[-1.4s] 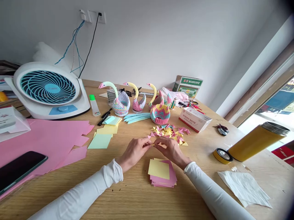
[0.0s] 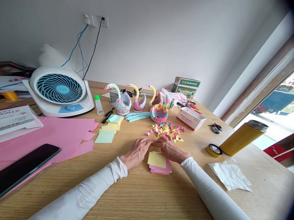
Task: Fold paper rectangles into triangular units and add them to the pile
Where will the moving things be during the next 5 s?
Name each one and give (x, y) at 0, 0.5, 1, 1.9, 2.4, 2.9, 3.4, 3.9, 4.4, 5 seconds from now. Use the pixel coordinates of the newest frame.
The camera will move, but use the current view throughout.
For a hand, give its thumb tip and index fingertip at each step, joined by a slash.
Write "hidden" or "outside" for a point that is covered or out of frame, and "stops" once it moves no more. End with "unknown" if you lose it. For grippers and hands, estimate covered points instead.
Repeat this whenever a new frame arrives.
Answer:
yellow paper sheet: (157, 160) (157, 160) (157, 160) (157, 160) (157, 160) (155, 152) (166, 143) stops
left hand: (146, 149)/(153, 146) (147, 150)/(154, 147) (148, 149)/(156, 147) (144, 147)/(155, 142) (157, 154)/(148, 154) (154, 147)/(149, 149) (164, 144)/(161, 145) (166, 151)/(165, 141) (164, 143)/(161, 143) (164, 145)/(160, 146)
right hand: (162, 148)/(150, 146) (163, 150)/(151, 146) (165, 150)/(155, 145) (164, 146)/(155, 141) (170, 150)/(164, 150) (169, 148)/(164, 147) (171, 144)/(170, 148) (172, 145)/(170, 145) (169, 147)/(173, 139) (170, 147)/(172, 145)

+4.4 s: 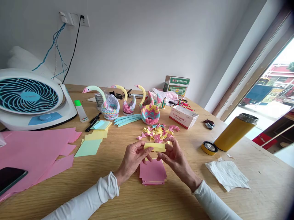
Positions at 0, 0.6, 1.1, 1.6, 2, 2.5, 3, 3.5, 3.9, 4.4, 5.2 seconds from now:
yellow paper sheet: (156, 147) (157, 148) (158, 147) (158, 151) (159, 150) (159, 150) (159, 152) (159, 152) (158, 153) (162, 148) (161, 149)
left hand: (155, 150)/(153, 149) (155, 151)/(151, 152) (155, 151)/(153, 151) (156, 151)/(147, 149) (159, 154)/(156, 150) (160, 154)/(155, 155) (162, 158)/(161, 161) (162, 156)/(162, 164) (162, 158)/(163, 164) (160, 156)/(158, 162) (161, 155)/(157, 162)
right hand: (161, 154)/(165, 143) (162, 153)/(164, 150) (163, 151)/(166, 154) (164, 151)/(170, 154) (166, 151)/(171, 146) (165, 151)/(168, 144) (165, 151)/(168, 143) (163, 153)/(166, 145) (163, 154)/(166, 146) (167, 147)/(171, 140) (159, 153)/(162, 158)

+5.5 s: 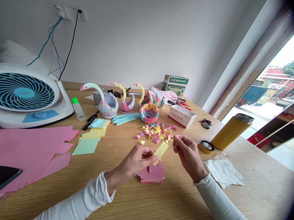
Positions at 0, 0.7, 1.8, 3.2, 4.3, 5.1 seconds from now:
left hand: (161, 157)/(157, 163) (157, 150)/(156, 151) (156, 147)/(157, 149) (161, 151)/(159, 150) (159, 150)/(156, 153) (160, 150)/(159, 155)
right hand: (172, 139)/(172, 143) (160, 150)/(159, 149) (160, 153)/(159, 153) (162, 152)/(161, 154) (161, 152)/(162, 156) (162, 150)/(158, 151)

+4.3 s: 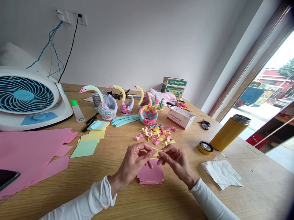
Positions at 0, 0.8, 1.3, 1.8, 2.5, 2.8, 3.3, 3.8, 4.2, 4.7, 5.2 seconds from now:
yellow paper sheet: (157, 153) (156, 157) (159, 155) (155, 147) (152, 146) (152, 146) (153, 146) (155, 145) (158, 146) (157, 151) (156, 153)
left hand: (158, 152)/(155, 155) (158, 152)/(158, 156) (159, 154)/(158, 154) (153, 146)/(149, 145) (156, 147)/(153, 156) (159, 149)/(156, 158) (159, 154)/(157, 157) (159, 152)/(157, 152) (158, 151)/(157, 152) (158, 151)/(156, 154) (158, 150)/(156, 154)
right hand: (160, 153)/(161, 157) (161, 152)/(157, 153) (160, 153)/(158, 151) (160, 153)/(159, 152) (159, 155)/(157, 155) (160, 151)/(160, 155) (160, 150)/(161, 151) (159, 151)/(159, 153) (162, 149)/(160, 150) (162, 151)/(160, 146) (162, 153)/(161, 159)

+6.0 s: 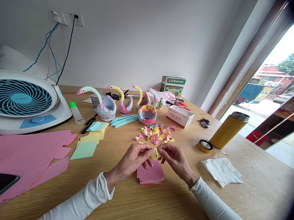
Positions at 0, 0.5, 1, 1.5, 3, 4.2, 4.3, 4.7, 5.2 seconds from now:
left hand: (158, 152)/(157, 155) (156, 152)/(155, 155) (157, 154)/(157, 153) (157, 151)/(156, 149) (158, 156)/(157, 154) (159, 156)/(159, 156) (160, 156)/(159, 156) (160, 156)/(158, 156) (157, 152)/(157, 150)
right hand: (158, 150)/(156, 152) (159, 151)/(156, 154) (161, 152)/(159, 154) (161, 149)/(160, 150) (159, 154)/(158, 155) (161, 156)/(159, 154) (161, 156)/(159, 154) (161, 157)/(160, 155) (159, 153)/(158, 153)

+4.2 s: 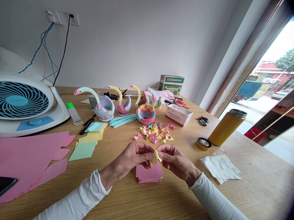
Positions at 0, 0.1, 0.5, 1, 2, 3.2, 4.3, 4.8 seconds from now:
yellow paper sheet: (157, 156) (157, 156) (157, 157) (155, 153) (156, 146) (157, 148) (156, 149) (154, 146)
left hand: (157, 155)/(157, 155) (157, 155)/(157, 155) (158, 155)/(156, 155) (155, 151)/(155, 149) (157, 149)/(156, 146) (156, 152)/(156, 150) (154, 150)/(155, 153) (153, 145)/(154, 148)
right hand: (159, 155)/(157, 153) (159, 155)/(157, 153) (159, 156)/(159, 154) (157, 152)/(156, 152) (157, 152)/(157, 145) (156, 151)/(156, 155) (155, 152)/(155, 158) (157, 149)/(157, 147)

